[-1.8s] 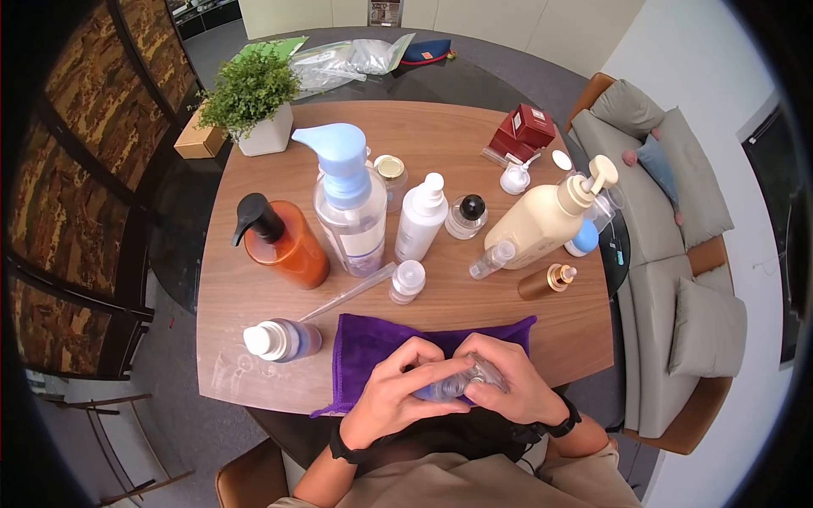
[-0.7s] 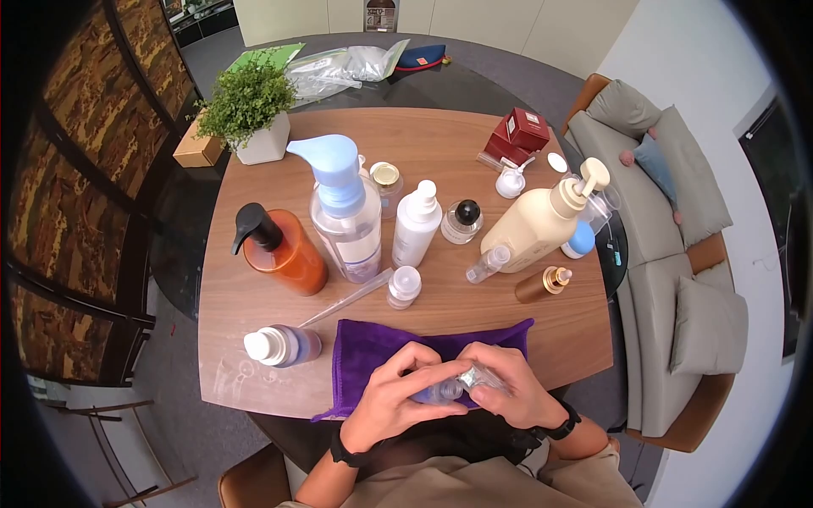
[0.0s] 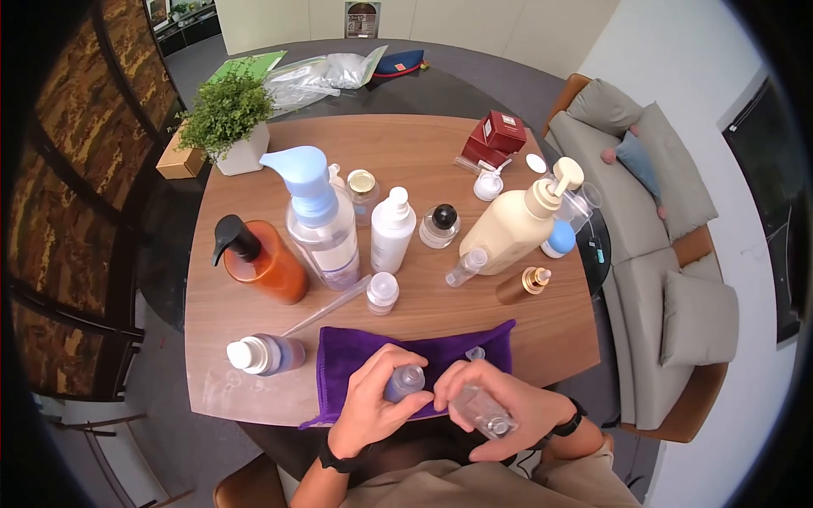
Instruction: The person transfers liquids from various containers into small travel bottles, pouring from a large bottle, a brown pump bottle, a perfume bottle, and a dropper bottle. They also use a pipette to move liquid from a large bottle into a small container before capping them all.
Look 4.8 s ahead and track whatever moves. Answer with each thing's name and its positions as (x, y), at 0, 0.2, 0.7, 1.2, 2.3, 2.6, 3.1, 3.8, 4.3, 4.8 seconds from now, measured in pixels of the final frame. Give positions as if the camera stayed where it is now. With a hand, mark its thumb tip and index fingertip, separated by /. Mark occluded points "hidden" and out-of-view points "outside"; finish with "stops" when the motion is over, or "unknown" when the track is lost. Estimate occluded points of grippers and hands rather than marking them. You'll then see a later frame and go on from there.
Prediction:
square glass perfume bottle: (481, 411) (542, 376) (555, 323) (547, 322) stops
amber dropper bottle: (517, 288) (517, 288) (517, 288) (517, 288) (500, 387) (422, 479) (400, 445) (395, 440) (394, 434) (389, 432)
glass dropper with gold collar: (536, 279) (536, 279) (536, 279) (536, 279) (535, 391) (433, 490) (415, 456) (397, 453) (433, 431) (440, 427)
left hand: (440, 398)/(421, 361) (440, 392)/(420, 369) (430, 381)/(412, 372) (444, 389)/(426, 369) (443, 441)/(402, 393) (443, 476)/(427, 442) (427, 463)/(414, 436) (420, 453)/(406, 429) (417, 449)/(400, 428) (412, 444)/(392, 425)
right hand: (471, 456)/(449, 398) (522, 406)/(517, 359) (548, 325)/(553, 289) (543, 314)/(566, 265) (505, 409)/(527, 370) outside/(422, 483) (421, 479)/(408, 457) (412, 462)/(404, 444) (436, 440)/(432, 425) (444, 434)/(438, 414)

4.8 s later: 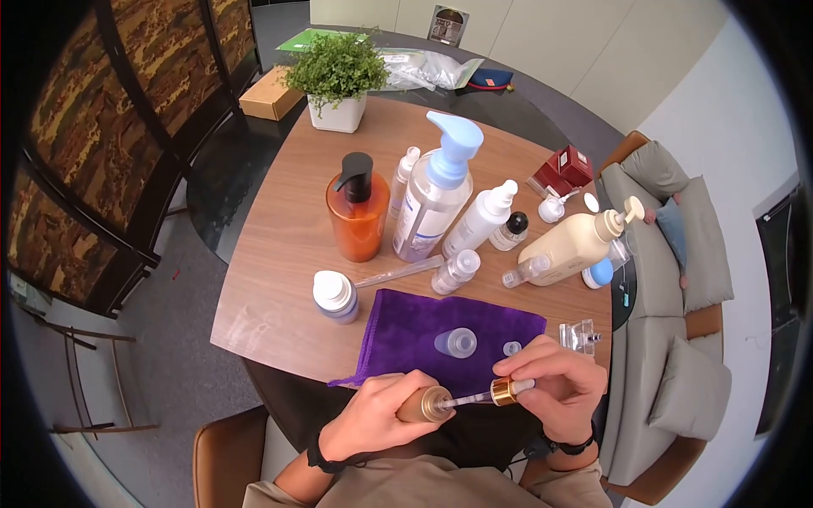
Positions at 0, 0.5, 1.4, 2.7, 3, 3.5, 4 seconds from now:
amber dropper bottle: (423, 405) (427, 406) (419, 386) hidden (414, 375) stops
glass dropper with gold collar: (504, 391) (465, 406) (539, 351) (507, 335) (511, 338) (512, 337) (519, 353)
left hand: (450, 417)/(438, 394) (447, 421)/(441, 393) (447, 400)/(432, 377) unknown
right hand: (505, 399)/(511, 375) (472, 406)/(471, 393) (547, 353)/(546, 334) (510, 341)/(520, 329) (510, 345)/(522, 330) (515, 341)/(523, 328) (523, 353)/(532, 338)

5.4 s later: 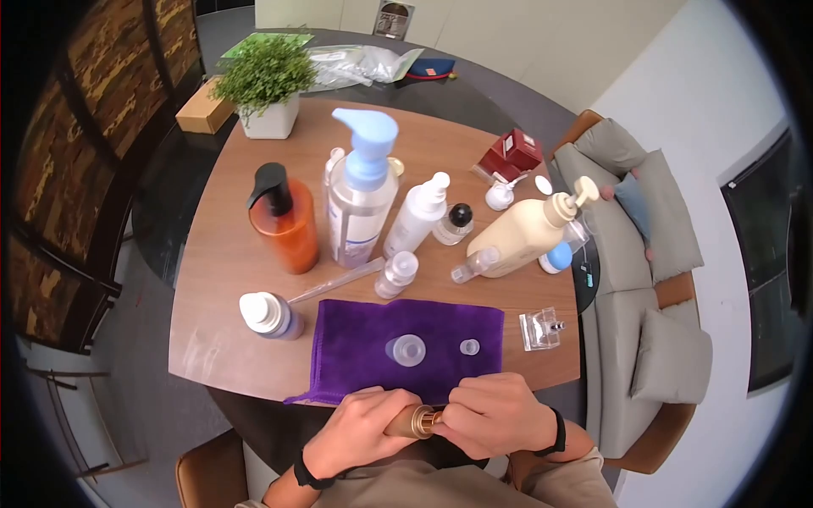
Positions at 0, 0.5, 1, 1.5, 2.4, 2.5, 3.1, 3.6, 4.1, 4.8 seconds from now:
small frosted travel bottle: (405, 349) (405, 349) (405, 349) (405, 349) (405, 351) (406, 360) (421, 386) (423, 387) (420, 381) (418, 380)
amber dropper bottle: (405, 422) (513, 318) (511, 288) stops
glass dropper with gold collar: (428, 422) (546, 314) (532, 279) stops
bluish bottle with white pump top: (271, 316) (271, 316) (275, 320) (300, 404) (497, 383) (482, 389) (459, 402) (459, 402) (456, 399) (454, 398)
left hand: (423, 432)/(415, 407) (343, 408)/(321, 387) (308, 338)/(254, 301) (352, 409)/(296, 367) (417, 374)/(407, 337) (418, 380)/(407, 342) (418, 405)/(419, 361) (418, 406)/(423, 363) (419, 404)/(421, 359) (417, 400)/(418, 356)
right hand: (433, 426)/(464, 422) (558, 308)/(574, 324) (539, 269)/(555, 285) (474, 418)/(497, 374) (497, 388)/(477, 372) (479, 387)/(460, 383) (449, 398)/(445, 409) (452, 396)/(444, 409) (452, 393)/(442, 402) (448, 391)/(438, 402)

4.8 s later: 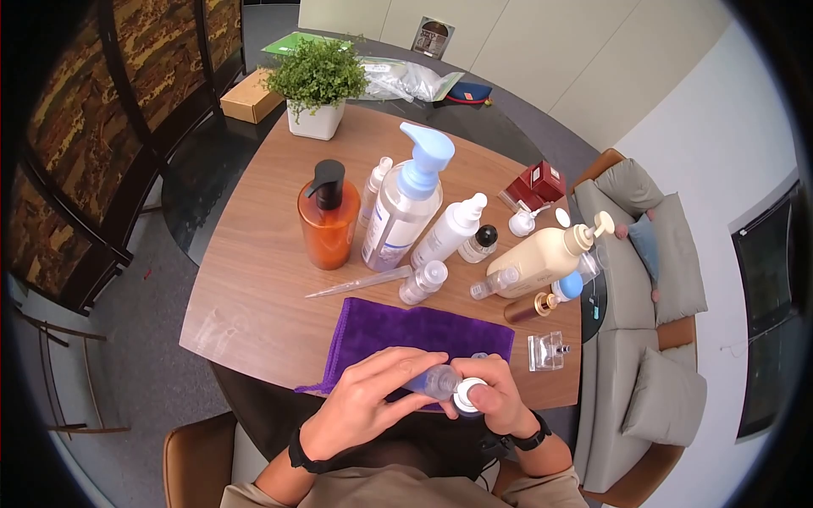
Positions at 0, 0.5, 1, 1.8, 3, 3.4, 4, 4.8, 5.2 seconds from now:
small frosted travel bottle: (433, 381) (434, 382) (434, 381) (433, 381) hidden hidden (426, 379) (409, 358) (419, 359)
bluish bottle with white pump top: (469, 398) (470, 396) (472, 394) (471, 393) (467, 393) (463, 395) (466, 395) (487, 391) (499, 451)
right hand: (465, 389)/(451, 403) (470, 387)/(452, 399) (471, 386)/(455, 397) (471, 385)/(453, 394) (465, 386)/(451, 393) (458, 387)/(450, 396) (460, 388)/(449, 395) (521, 391)/(459, 389) (506, 480)/(457, 446)

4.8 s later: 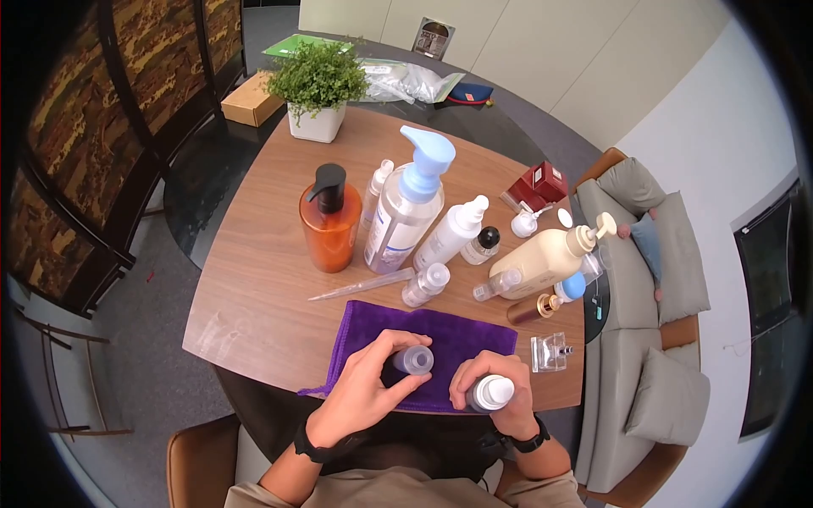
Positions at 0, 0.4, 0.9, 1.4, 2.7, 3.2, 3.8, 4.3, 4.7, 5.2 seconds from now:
small frosted travel bottle: (412, 361) (422, 362) (422, 362) (422, 362) (433, 379) (438, 378) (443, 385) (439, 387) (446, 384) (450, 371)
small clear cap: hidden (484, 362) (484, 362) (487, 363) (446, 378) (456, 375) (457, 387) (456, 388) (454, 387) (475, 366)
bluish bottle with white pump top: (489, 394) (503, 455) outside (265, 284) stops
left hand: (427, 381)/(421, 345) (439, 439)/(427, 374) (403, 481)/(400, 443) (290, 309)/(274, 281) (446, 393)/(446, 361) (452, 394)/(450, 361) (452, 401)/(455, 369) (449, 404)/(454, 370) (449, 403)/(455, 367) (447, 390)/(446, 350)
right hand: (523, 394)/(461, 391) (508, 482)/(459, 448) outside/(431, 491) (486, 389)/(487, 365) (467, 395)/(460, 374) (467, 389)/(473, 366) (455, 414)/(473, 365) (458, 408)/(473, 383) (451, 401)/(477, 385) (450, 395)/(463, 349)

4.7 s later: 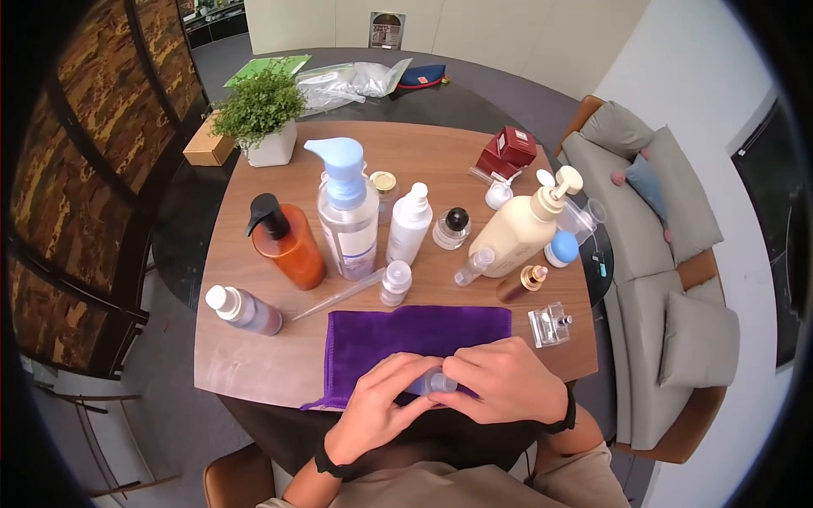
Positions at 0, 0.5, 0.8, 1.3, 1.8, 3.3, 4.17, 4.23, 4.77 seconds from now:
small frosted travel bottle: (428, 381) (427, 368) (438, 356) (467, 306) (486, 318) (477, 325) (470, 322) (470, 326) (466, 315)
small clear cap: (443, 381) (452, 358) (462, 338) (498, 312) (505, 321) (501, 318) (495, 315) (490, 299) (482, 323)
left hand: (439, 399)/(437, 361) (434, 386)/(424, 346) (432, 382)/(420, 343) (404, 364)/(404, 359) (403, 367)/(407, 364) (401, 363)/(405, 353) stops
right hand: (436, 397)/(461, 378) (434, 392)/(436, 343) (441, 383)/(438, 339) (467, 345)/(470, 293) (470, 350)/(479, 304) (460, 350)/(470, 304) (462, 350)/(489, 274) (461, 346)/(490, 272) (458, 350)/(484, 276)

